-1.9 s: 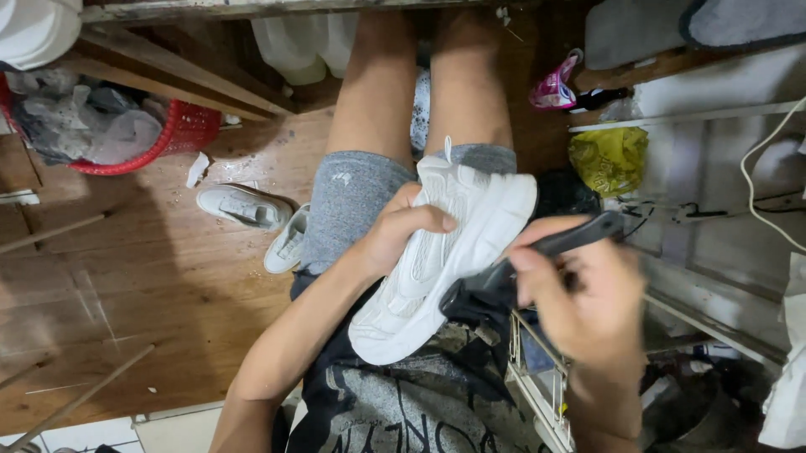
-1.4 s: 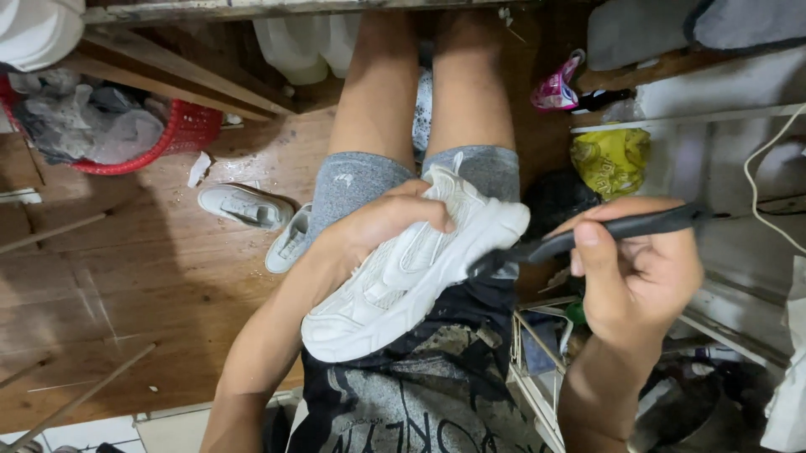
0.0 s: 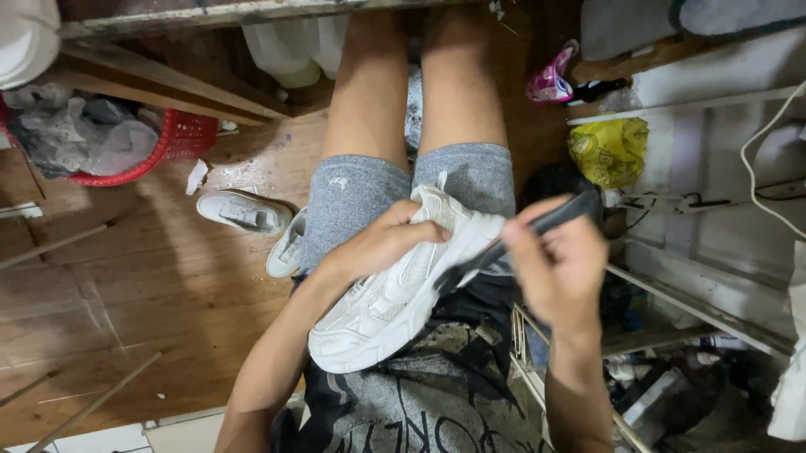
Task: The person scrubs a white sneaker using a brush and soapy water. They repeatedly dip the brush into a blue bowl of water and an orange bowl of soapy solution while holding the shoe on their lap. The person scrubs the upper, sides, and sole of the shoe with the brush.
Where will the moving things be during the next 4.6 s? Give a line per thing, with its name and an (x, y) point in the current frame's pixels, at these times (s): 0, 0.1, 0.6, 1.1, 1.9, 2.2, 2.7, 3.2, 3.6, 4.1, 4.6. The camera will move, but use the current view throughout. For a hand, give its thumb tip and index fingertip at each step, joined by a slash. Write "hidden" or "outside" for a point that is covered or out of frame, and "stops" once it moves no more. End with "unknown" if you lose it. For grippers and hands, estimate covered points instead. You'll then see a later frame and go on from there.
black cleaning brush: (516, 239) (513, 250) (490, 256) (530, 253) (547, 234) (512, 261) (506, 266) (507, 251) (522, 248) (515, 261) (528, 281)
left hand: (452, 232)/(441, 246) (455, 238)/(438, 252) (457, 241)/(437, 259) (451, 243)/(433, 264) (456, 241)/(428, 262) (454, 234)/(423, 257) (456, 230)/(423, 255) (458, 233)/(423, 255) (450, 227)/(417, 251) (454, 234)/(423, 255) (451, 230)/(423, 254)
right hand: (508, 225)/(511, 222) (495, 243)/(498, 237) (480, 246)/(486, 241) (523, 242)/(528, 240) (544, 223)/(541, 224) (489, 247)/(495, 253) (484, 256)/(493, 254) (491, 242)/(495, 247) (508, 235)/(502, 243) (509, 242)/(513, 242) (519, 265)/(517, 270)

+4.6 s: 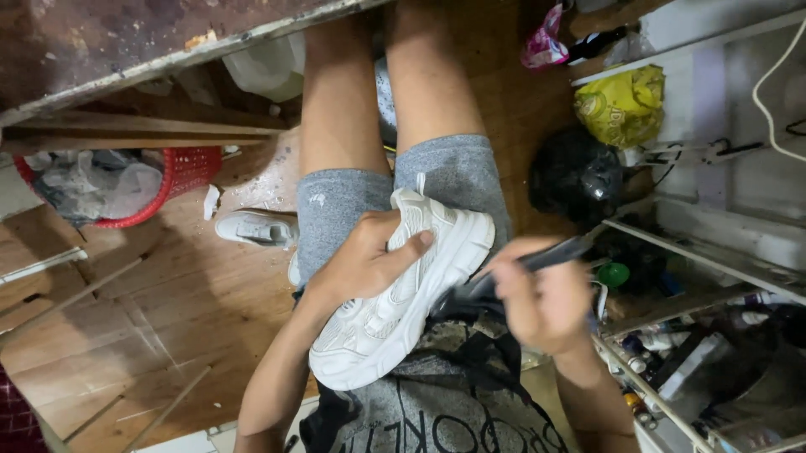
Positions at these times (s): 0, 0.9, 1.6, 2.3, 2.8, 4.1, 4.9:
white chunky sneaker: (395, 294) (375, 314) (367, 270) (386, 254) (401, 250) (369, 296) (393, 311)
black cleaning brush: (510, 273) (560, 159) outside hidden outside (567, 196) (529, 269)
left hand: (424, 231)/(400, 259) (413, 248)/(381, 271) (382, 233)/(346, 259) (388, 240)/(368, 250) (402, 225)/(390, 234) (413, 233)/(404, 252) (427, 253)/(410, 275)
right hand: (499, 257)/(498, 262) (583, 130)/(571, 137) outside unknown

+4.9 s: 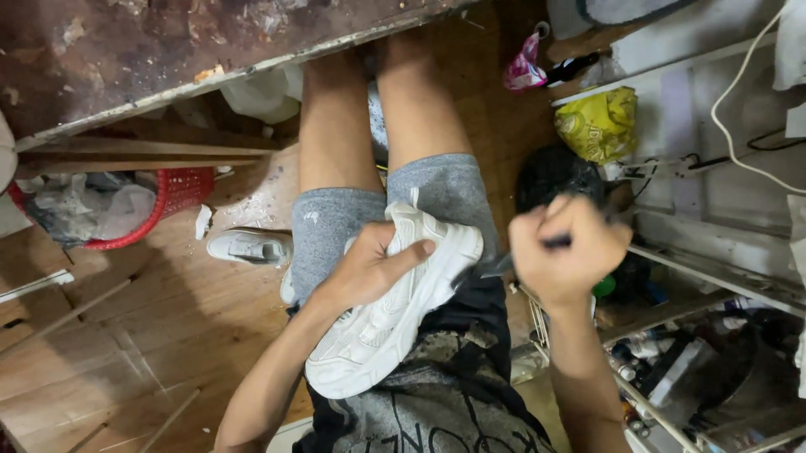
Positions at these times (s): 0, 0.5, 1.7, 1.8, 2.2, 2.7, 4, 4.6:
black cleaning brush: (519, 257) (506, 241) (499, 257) (502, 261) (501, 253) (513, 285) (534, 248) (508, 253)
right hand: (541, 206)/(550, 248) (525, 193)/(543, 224) (517, 206)/(535, 242) (505, 220)/(515, 262) (492, 219)/(509, 249) (522, 246)/(526, 289) (536, 207)/(551, 234) (492, 225)/(513, 249)

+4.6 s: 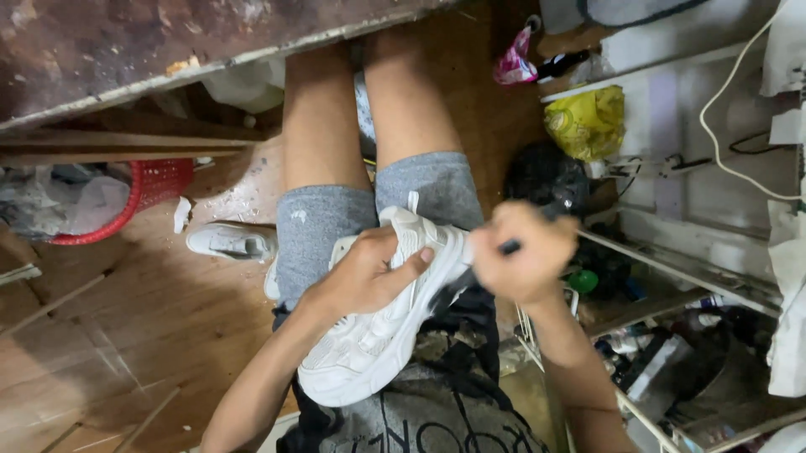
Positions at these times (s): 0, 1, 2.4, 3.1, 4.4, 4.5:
black cleaning brush: (497, 255) (497, 244) (522, 238) (514, 236) (472, 251) (470, 254)
left hand: (423, 253)/(402, 277) (423, 247)/(397, 272) (412, 238)/(388, 267) stops
right hand: (482, 226)/(503, 251) (521, 196)/(539, 231) (544, 196)/(557, 230) (533, 191)/(547, 222) (485, 203)/(501, 227) (478, 206)/(496, 232)

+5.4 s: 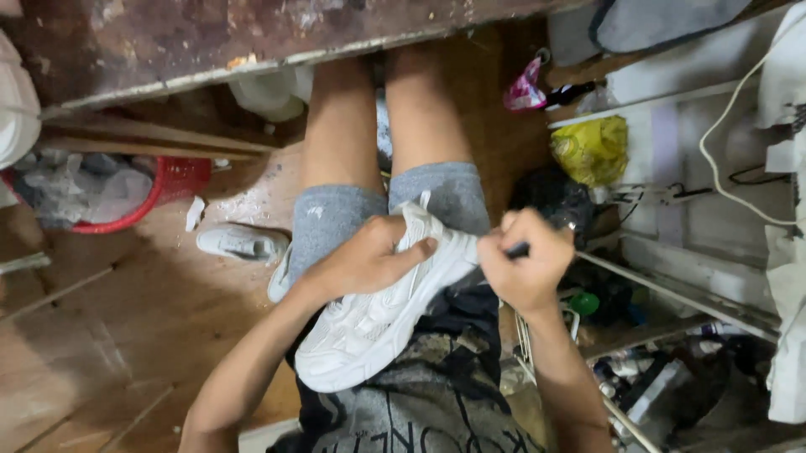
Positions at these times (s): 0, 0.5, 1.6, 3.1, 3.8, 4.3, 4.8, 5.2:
white chunky sneaker: (384, 302) (385, 280) (390, 304) (388, 296) (389, 291) (386, 293) (388, 289) (386, 301)
black cleaning brush: (485, 267) (551, 239) (525, 255) (518, 259) (500, 244) (478, 264) stops
left hand: (428, 242)/(400, 268) (433, 201)/(385, 228) (437, 233)/(431, 253) (439, 229)/(438, 246) (441, 226)/(439, 249) (435, 219)/(425, 254) (426, 207)/(417, 250) (439, 226)/(419, 267)
right hand: (494, 229)/(510, 258) (589, 208)/(596, 230) (556, 206)/(567, 240) (555, 211)/(559, 246) (534, 196)/(544, 233) (516, 217)/(526, 252) (512, 219)/(516, 254) (489, 207)/(502, 239)

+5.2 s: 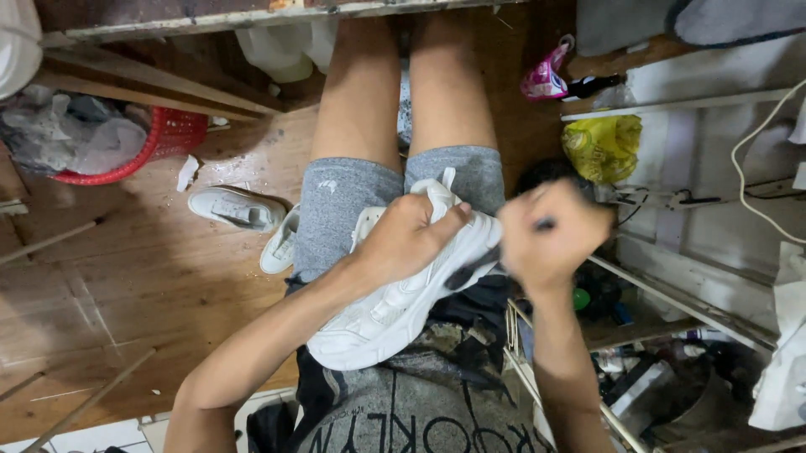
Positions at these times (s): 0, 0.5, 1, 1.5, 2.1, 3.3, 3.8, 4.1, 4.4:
white chunky sneaker: (403, 279) (405, 273) (408, 274) (402, 267) (399, 252) (410, 248) (404, 246) (399, 251) (405, 258)
black cleaning brush: (496, 253) (525, 223) (531, 218) (537, 224) (515, 252) (520, 256) (511, 263) (511, 254) (557, 204)
left hand: (465, 207)/(440, 248) (466, 206)/(445, 249) (466, 209)/(449, 247) (470, 208)/(454, 237) (485, 205)/(451, 223) (475, 194)/(432, 195) (474, 192)/(436, 196) (479, 203)/(440, 207) (455, 189)/(431, 215)
right hand: (520, 192)/(530, 226) (555, 173)/(570, 205) (557, 169)/(575, 204) (571, 180)/(586, 214) (543, 208)/(552, 244) (556, 212)/(560, 243) (549, 220)/(553, 252) (560, 203)/(567, 230) (598, 166)/(603, 187)

